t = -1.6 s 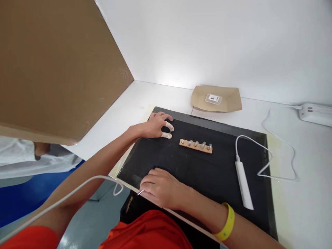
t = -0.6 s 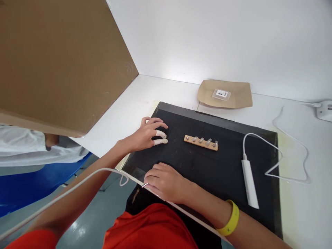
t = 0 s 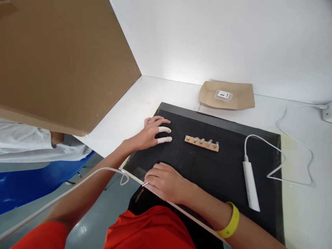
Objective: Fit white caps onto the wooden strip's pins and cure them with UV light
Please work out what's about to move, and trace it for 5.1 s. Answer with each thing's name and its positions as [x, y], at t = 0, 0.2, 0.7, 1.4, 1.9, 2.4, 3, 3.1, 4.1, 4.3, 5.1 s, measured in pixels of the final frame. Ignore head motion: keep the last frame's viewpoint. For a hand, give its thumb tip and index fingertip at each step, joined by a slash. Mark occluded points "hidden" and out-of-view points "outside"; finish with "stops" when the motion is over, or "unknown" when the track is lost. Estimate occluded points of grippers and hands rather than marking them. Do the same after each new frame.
translucent white cap: [169, 135] [169, 134] [168, 134] [166, 134] hidden hidden [191, 136] [190, 135] [184, 138] [181, 136] [179, 137]
left hand: [170, 140]/[170, 134] [172, 141]/[165, 137] [171, 135]/[166, 131] [164, 136]/[169, 133] [166, 138]/[165, 137] [165, 137]/[166, 136] [188, 133]/[189, 135] [188, 134]/[189, 136] [182, 140]/[184, 136] [180, 138]/[181, 135] [178, 138]/[178, 138]

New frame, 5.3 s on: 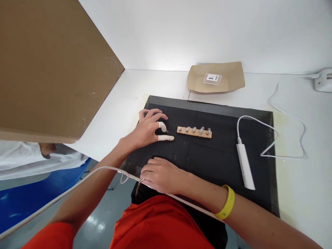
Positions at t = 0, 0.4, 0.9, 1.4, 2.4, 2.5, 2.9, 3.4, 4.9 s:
translucent white cap: [168, 131] [168, 127] [168, 127] [168, 127] [168, 126] [168, 126] [167, 125] [166, 123] [179, 125]
left hand: [171, 135]/[164, 131] [169, 131]/[162, 129] [168, 132]/[168, 125] [168, 130]/[166, 126] [169, 129]/[166, 126] [169, 128]/[166, 126] [170, 128]/[165, 125] [172, 125]/[165, 125] [178, 127]/[176, 129]

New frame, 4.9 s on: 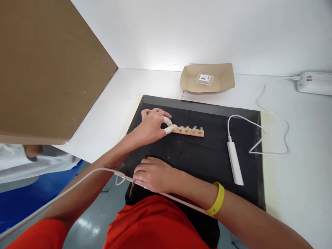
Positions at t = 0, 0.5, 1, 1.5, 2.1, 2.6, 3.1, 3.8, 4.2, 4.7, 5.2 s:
small white metallic pin: [134, 181] [135, 181] [134, 181] [134, 181] [135, 181] [135, 181] [139, 173] [199, 159] stops
left hand: [171, 126]/[170, 129] [177, 128]/[176, 124] [176, 127]/[177, 126] [178, 126]/[179, 126] [180, 123]/[176, 127] [170, 103]/[170, 109] [152, 123]/[169, 107] [180, 150]/[183, 137] [182, 148]/[184, 135] [180, 144]/[175, 137] [176, 144]/[169, 135]
right hand: [134, 182]/[136, 180] [133, 182]/[136, 179] [133, 182]/[136, 179] [133, 182]/[136, 179] [133, 182]/[136, 179] [133, 182]/[137, 179] [139, 175]/[140, 173] [201, 160]/[199, 159] [201, 160]/[199, 159] stops

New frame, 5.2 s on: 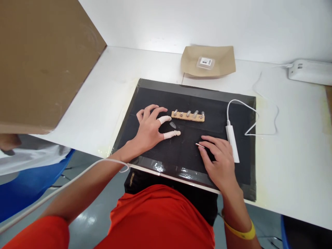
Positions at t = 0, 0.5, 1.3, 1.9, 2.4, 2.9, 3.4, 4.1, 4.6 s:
translucent white cap: [173, 125] [175, 124] [185, 116] [182, 114] [185, 115] [184, 113] stops
left hand: [176, 130]/[169, 121] [173, 123]/[172, 125] [181, 116]/[179, 114] [179, 114]/[179, 115] [182, 115]/[181, 114] [183, 117]/[183, 110] [183, 115]/[182, 115] [183, 114]/[182, 115] [183, 114]/[182, 108]

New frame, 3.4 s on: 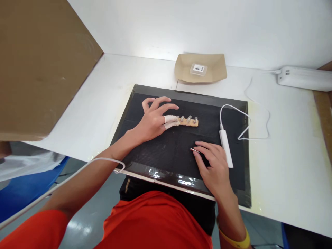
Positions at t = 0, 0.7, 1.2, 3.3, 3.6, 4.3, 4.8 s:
left hand: [177, 120]/[176, 121] [177, 119]/[176, 121] [177, 120]/[176, 114] [155, 116]/[151, 100] [153, 117]/[151, 103] [177, 121]/[186, 108] [182, 120]/[183, 117]

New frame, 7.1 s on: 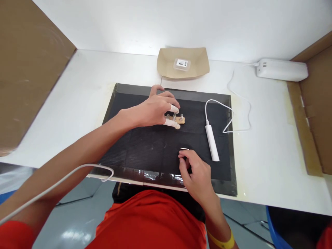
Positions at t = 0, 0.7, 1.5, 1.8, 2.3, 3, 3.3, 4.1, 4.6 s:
left hand: [180, 126]/[176, 117] [179, 124]/[177, 116] [182, 124]/[183, 114] [183, 122]/[180, 118] [184, 122]/[181, 118] [186, 123]/[184, 115] [169, 121]/[169, 101] [136, 93]/[153, 95] [139, 95]/[153, 95]
right hand: [183, 159]/[178, 156] [183, 158]/[178, 155] [183, 158]/[178, 156] [183, 158]/[177, 156] [183, 158]/[178, 156] [183, 158]/[178, 156] [184, 159]/[178, 156] [183, 149]/[184, 145] [189, 155]/[186, 140]

